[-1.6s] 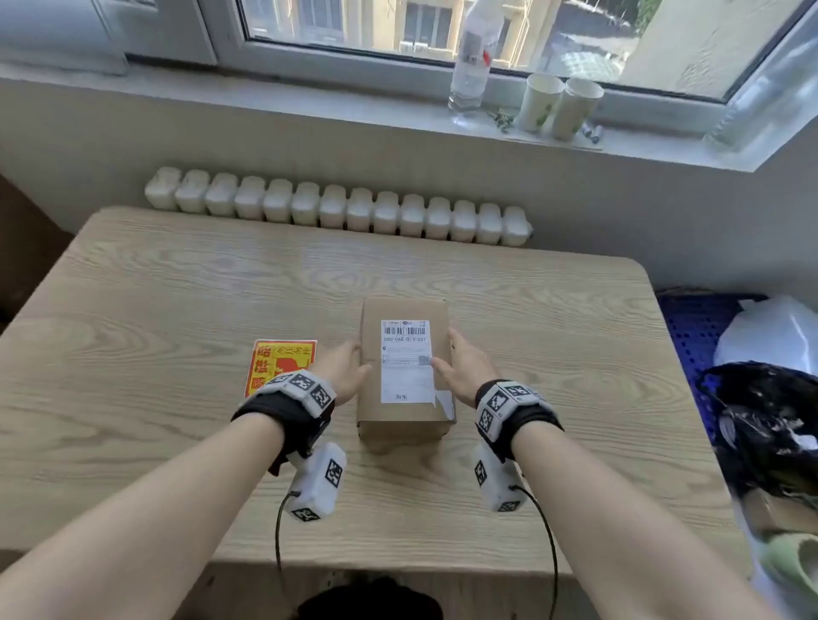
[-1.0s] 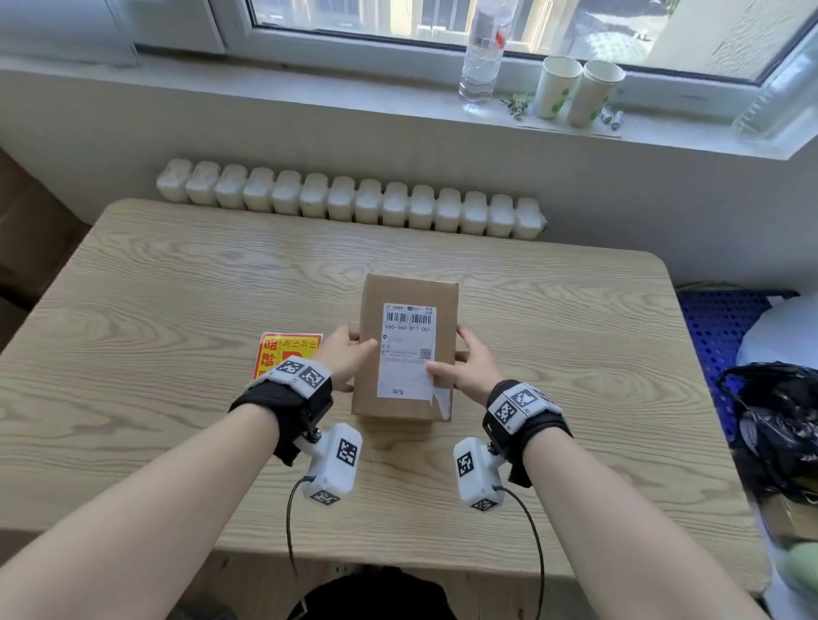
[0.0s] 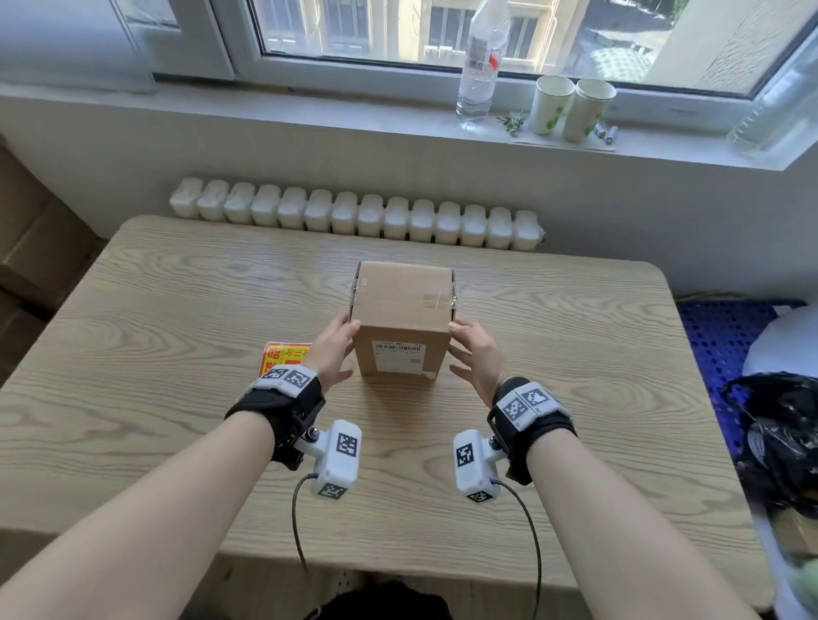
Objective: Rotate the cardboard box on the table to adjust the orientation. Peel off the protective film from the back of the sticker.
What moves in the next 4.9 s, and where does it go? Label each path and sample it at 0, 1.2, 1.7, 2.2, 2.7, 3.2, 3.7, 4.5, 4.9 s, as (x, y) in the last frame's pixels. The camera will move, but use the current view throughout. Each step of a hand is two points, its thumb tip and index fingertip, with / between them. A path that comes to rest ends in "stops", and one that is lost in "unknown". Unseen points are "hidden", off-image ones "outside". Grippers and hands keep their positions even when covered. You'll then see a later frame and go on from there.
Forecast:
red and yellow fragile sticker: (285, 358) (285, 358) (287, 372) (285, 379) (281, 370) (243, 352) (236, 375) (240, 400) (239, 405)
stack of red and yellow stickers: hidden hidden hidden (287, 347) (210, 372) (60, 427) stops
left hand: (356, 323)/(361, 312) (223, 371)/(242, 350) (249, 399)/(272, 378) (244, 408)/(274, 382) (236, 393)/(244, 374) (219, 359)/(209, 364) (234, 345)/(225, 353) (249, 363)/(245, 370) (254, 363)/(249, 371)
right hand: (447, 325)/(443, 321) (280, 364)/(294, 343) (291, 381)/(315, 356) (298, 382)/(308, 379) (301, 375)/(300, 369) (277, 352)/(302, 329) (230, 361)/(234, 353) (249, 374)/(250, 364) (258, 369)/(255, 363)

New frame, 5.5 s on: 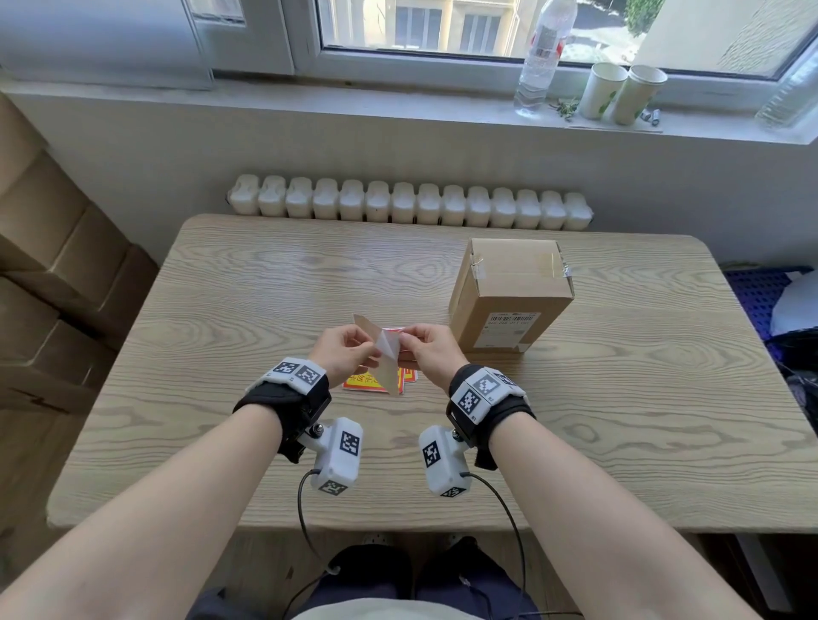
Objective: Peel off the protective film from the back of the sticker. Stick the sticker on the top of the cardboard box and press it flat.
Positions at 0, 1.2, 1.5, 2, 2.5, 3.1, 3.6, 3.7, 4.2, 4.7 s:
red and yellow fragile sticker: (391, 348) (404, 356) (407, 352) (422, 346) (419, 340) (418, 270) (458, 228) (477, 234) (517, 256) (521, 264)
white backing film: (372, 345) (357, 360) (351, 369) (353, 379) (367, 385) (367, 378) stops
left hand: (377, 349)/(372, 349) (327, 372)/(329, 374) (317, 384)/(325, 385) (315, 395)/(319, 394) (358, 361)/(355, 360) (384, 268)/(385, 268) (430, 239)/(424, 230) (448, 246)/(440, 232) (494, 250)/(484, 260) (497, 260)/(489, 273)
right hand: (400, 336)/(389, 341) (429, 347)/(427, 350) (441, 339)/(438, 342) (455, 336)/(452, 340) (435, 325)/(433, 334) (406, 261)/(409, 263) (489, 232)/(496, 234) (507, 230)/(513, 234) (543, 249)/(546, 261) (550, 257)/(550, 268)

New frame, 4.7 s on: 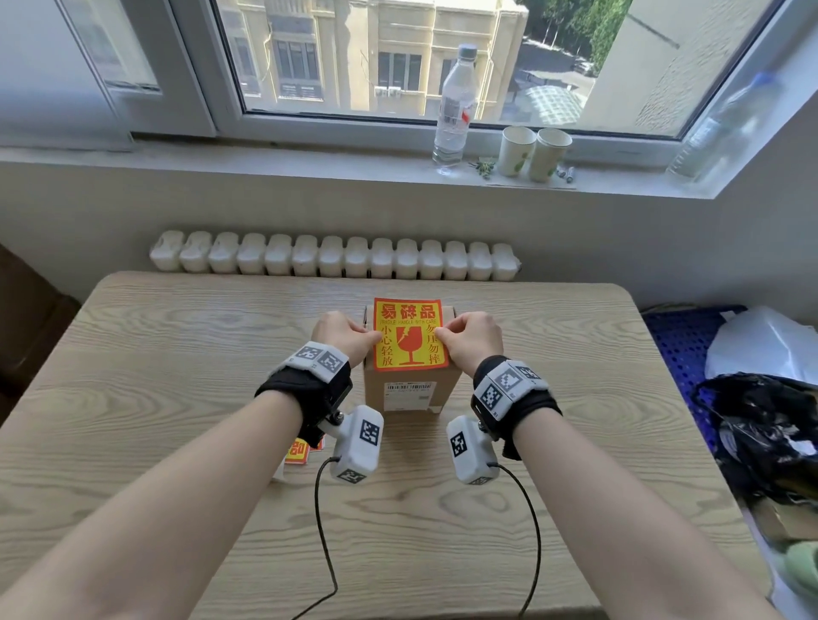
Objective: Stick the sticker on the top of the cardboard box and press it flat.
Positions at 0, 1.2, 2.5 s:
left hand: (383, 331)/(378, 343) (403, 342)/(392, 305) (389, 355)/(376, 315)
right hand: (438, 326)/(439, 337) (413, 336)/(421, 303) (422, 347)/(426, 311)

